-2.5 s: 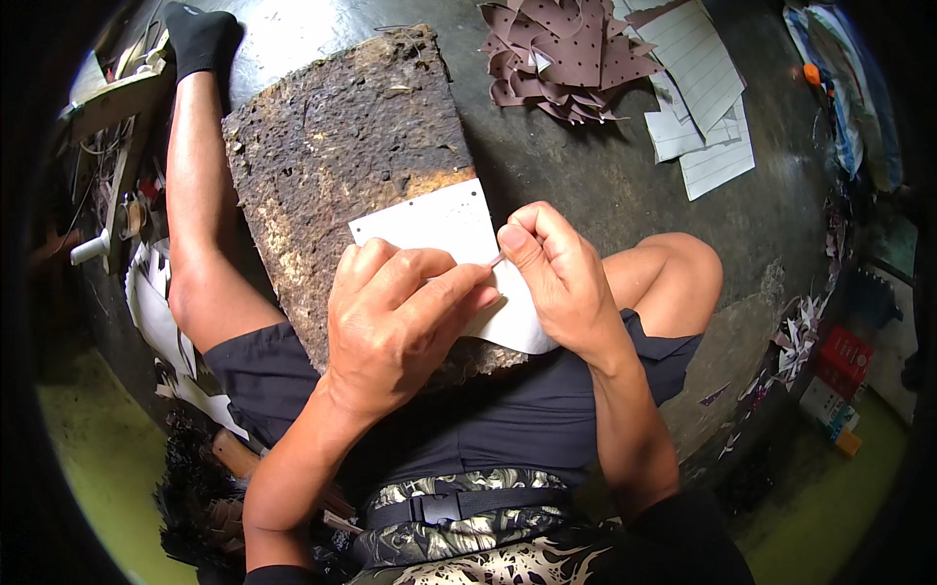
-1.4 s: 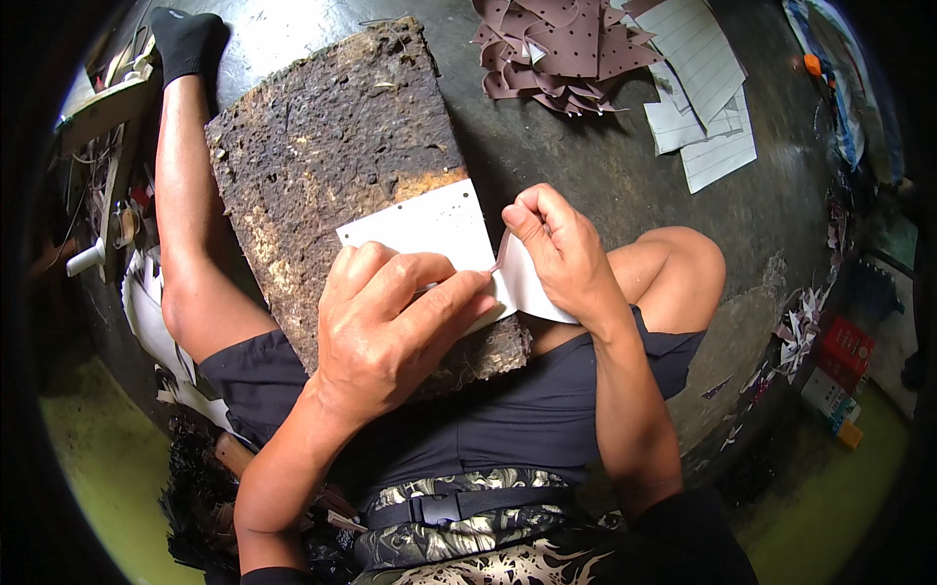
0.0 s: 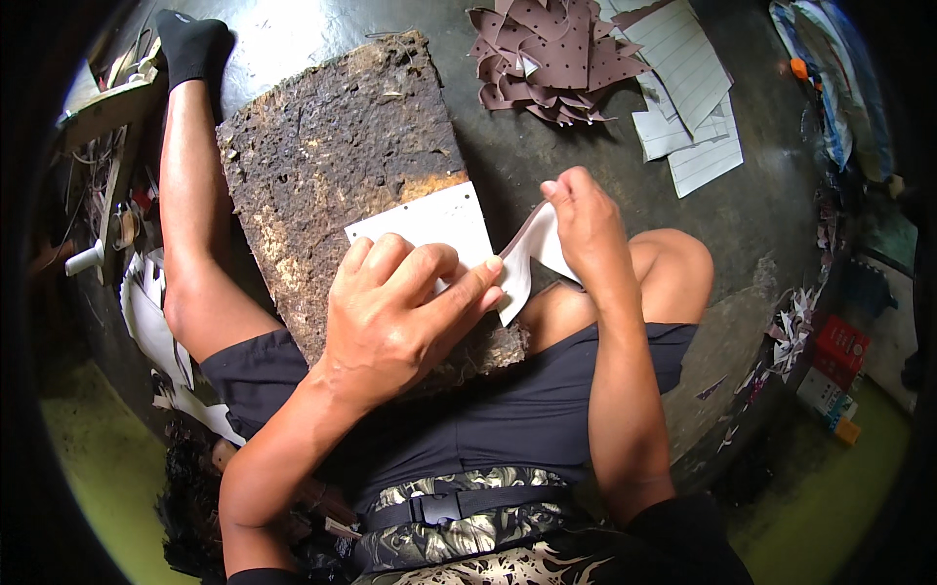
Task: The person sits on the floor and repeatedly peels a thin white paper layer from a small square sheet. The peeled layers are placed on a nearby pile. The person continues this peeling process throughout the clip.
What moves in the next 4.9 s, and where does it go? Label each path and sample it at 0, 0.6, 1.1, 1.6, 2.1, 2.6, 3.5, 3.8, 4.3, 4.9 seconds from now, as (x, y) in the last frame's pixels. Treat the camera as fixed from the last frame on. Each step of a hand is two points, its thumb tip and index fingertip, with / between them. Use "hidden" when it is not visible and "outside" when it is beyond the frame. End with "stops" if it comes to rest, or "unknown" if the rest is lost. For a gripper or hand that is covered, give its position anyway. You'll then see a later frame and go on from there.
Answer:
white curved shoe-upper piece with brown edge: (524, 259) (435, 206) (384, 350) (325, 335) (324, 332) (315, 330) (313, 310) (314, 286) (492, 292) (490, 306)
left hand: (478, 298)/(488, 270) (413, 279)/(414, 255) (482, 453)/(505, 414) (476, 285)/(470, 248) (483, 285)/(483, 254) (478, 284)/(478, 255) (471, 289)/(470, 266) (471, 289)/(471, 268) (466, 293)/(469, 271) (465, 299)/(471, 274)
right hand: (544, 182)/(560, 191) (516, 205)/(580, 105) (491, 281)/(498, 241) (492, 250)/(485, 240) (491, 224)/(486, 238) (490, 223)/(485, 239) (496, 210)/(488, 235) (499, 204)/(494, 228) (498, 194)/(499, 216) (496, 185)/(502, 204)

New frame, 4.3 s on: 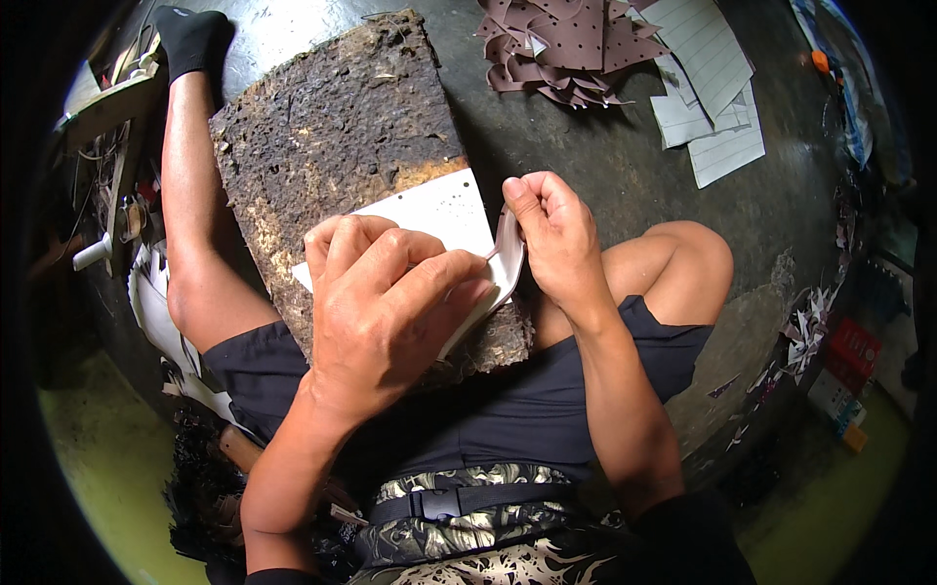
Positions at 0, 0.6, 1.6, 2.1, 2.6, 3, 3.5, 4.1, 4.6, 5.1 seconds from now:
white curved shoe-upper piece with brown edge: (498, 285) (495, 299) (499, 306) (506, 300) (511, 300) (516, 293) (517, 287) (520, 276) (521, 272) (521, 269)
right hand: (506, 180)/(509, 203) (504, 171)/(512, 191) (499, 231)/(566, 157) (500, 224)/(553, 160) (489, 241)/(547, 166) (500, 231)/(548, 172) (506, 228)/(546, 186) (506, 227)/(541, 201) stops

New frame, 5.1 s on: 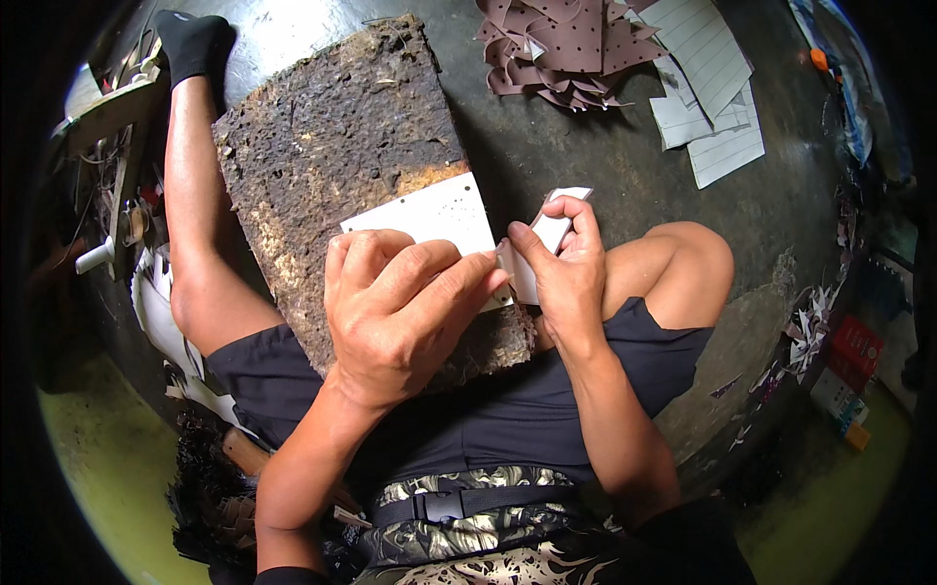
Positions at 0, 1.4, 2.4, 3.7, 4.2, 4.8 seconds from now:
white curved shoe-upper piece with brown edge: (523, 271) outside outside hidden hidden hidden
white curved shoe-upper piece with brown edge: hidden hidden (411, 339) (321, 343) (315, 349) (314, 350)
left hand: (487, 283)/(480, 263) (181, 311)/(160, 318) (378, 364)/(369, 309) (477, 284)/(470, 249) (477, 286)/(482, 244) (472, 294)/(479, 250)
right hand: (512, 225)/(539, 208) (771, 11)/(814, 19) outside (497, 250)/(492, 227) (498, 242)/(488, 225) (501, 224)/(493, 234)

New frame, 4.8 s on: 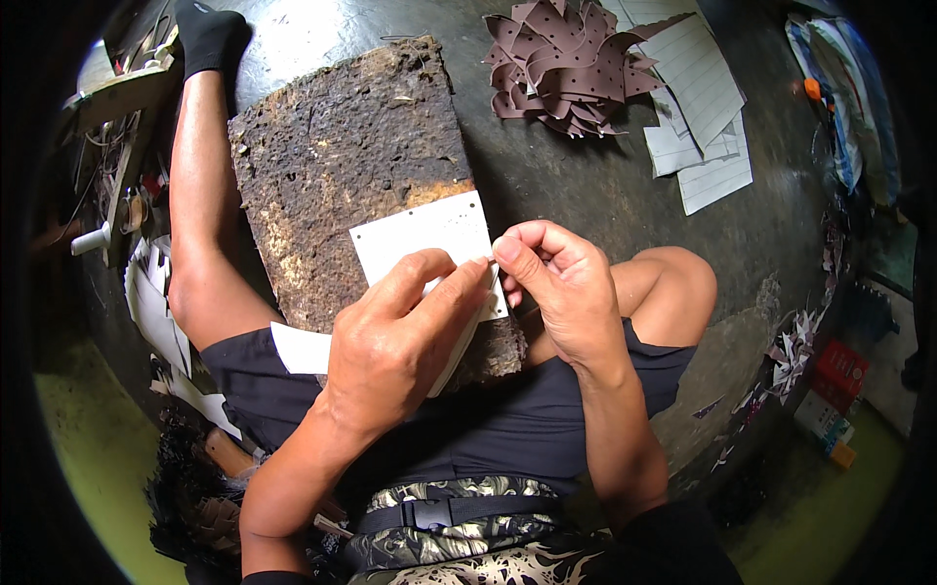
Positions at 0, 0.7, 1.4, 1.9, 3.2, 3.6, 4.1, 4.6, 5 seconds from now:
white curved shoe-upper piece with brown edge: (313, 351) (307, 349) (308, 310) (472, 333) (490, 323) (494, 319) (501, 307) (526, 283) (522, 275)
left hand: (469, 306)/(478, 264) (473, 295)/(471, 265) (478, 293)/(473, 265) (475, 292)/(474, 266) (474, 294)/(467, 271) (463, 298)/(461, 272) (467, 299)/(468, 275) stops
right hand: (499, 241)/(491, 250) (497, 231)/(487, 246) (497, 233)/(487, 248) (497, 229)/(490, 248) (494, 221)/(495, 241) (493, 218)/(497, 237) (496, 207)/(506, 229) (527, 234)/(584, 172) (498, 235)/(554, 166)

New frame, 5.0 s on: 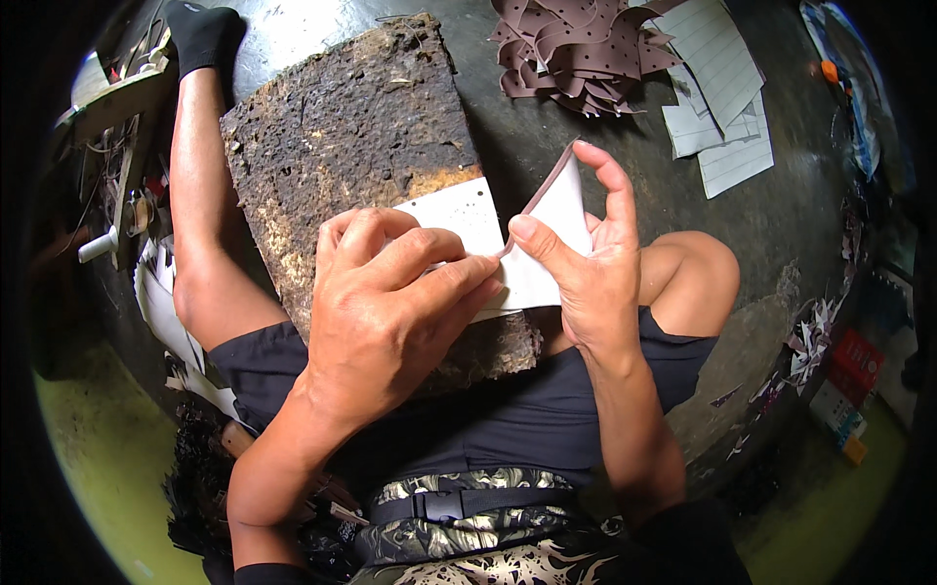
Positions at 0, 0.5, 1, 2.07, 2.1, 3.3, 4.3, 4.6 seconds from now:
white curved shoe-upper piece with brown edge: (536, 266) (530, 266) (529, 264) (533, 261) (533, 261) (538, 255) (535, 402) (406, 279)
left hand: (481, 292)/(485, 265) (464, 288)/(479, 258) (466, 292)/(479, 257) (471, 288)/(472, 260) (471, 288)/(472, 260) (486, 279)/(478, 253) (538, 424)/(481, 107) (349, 310)/(325, 266)
right hand: (510, 223)/(569, 148) (507, 222)/(552, 144) (510, 222)/(548, 145) (515, 220)/(551, 156) (515, 220)/(551, 156) (534, 216)/(565, 165) (554, 442)/(423, 230) (497, 324)/(483, 199)

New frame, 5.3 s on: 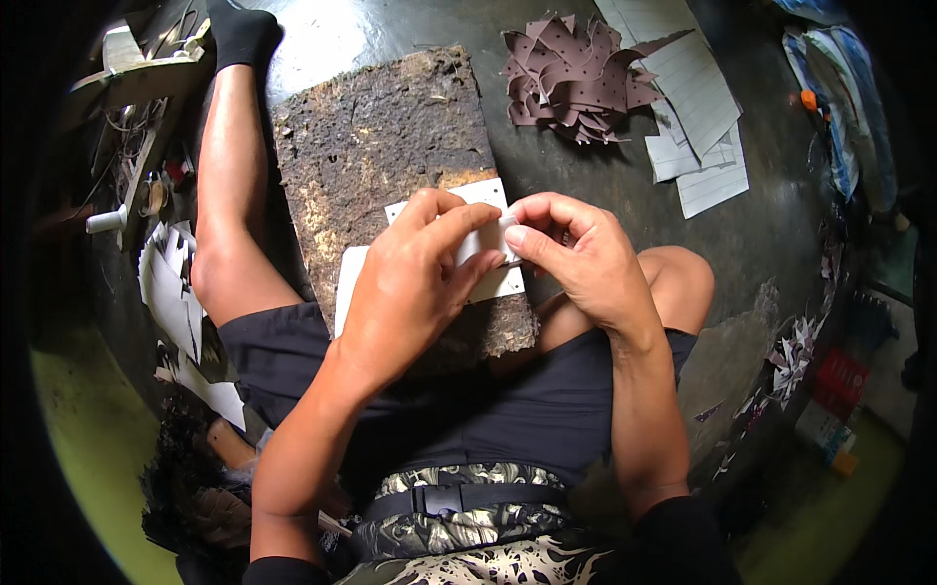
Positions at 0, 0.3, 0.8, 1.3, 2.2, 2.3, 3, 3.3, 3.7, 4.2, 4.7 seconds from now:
white curved shoe-upper piece with brown edge: (480, 246) (496, 254) (509, 259) (513, 259) (508, 260) (508, 260) (500, 269) (469, 315) (485, 310) (501, 304) (520, 281)
left hand: (493, 259)/(494, 221) (487, 252)/(496, 228) (486, 264)/(496, 236) (486, 270)/(502, 236) (480, 270)/(489, 241) (480, 269)/(490, 241) (477, 273)/(488, 242) (474, 273)/(487, 241) (476, 274)/(489, 241) (477, 270)/(490, 238) (494, 264)/(492, 238)
right hand: (507, 236)/(499, 222) (512, 233)/(506, 222) (510, 218)/(501, 225) (511, 216)/(509, 230) (510, 211)/(498, 231) (510, 211)/(499, 231) (514, 212)/(510, 229) (517, 210)/(515, 224) (518, 209)/(520, 224) (520, 210)/(527, 224) (609, 196)/(579, 203)

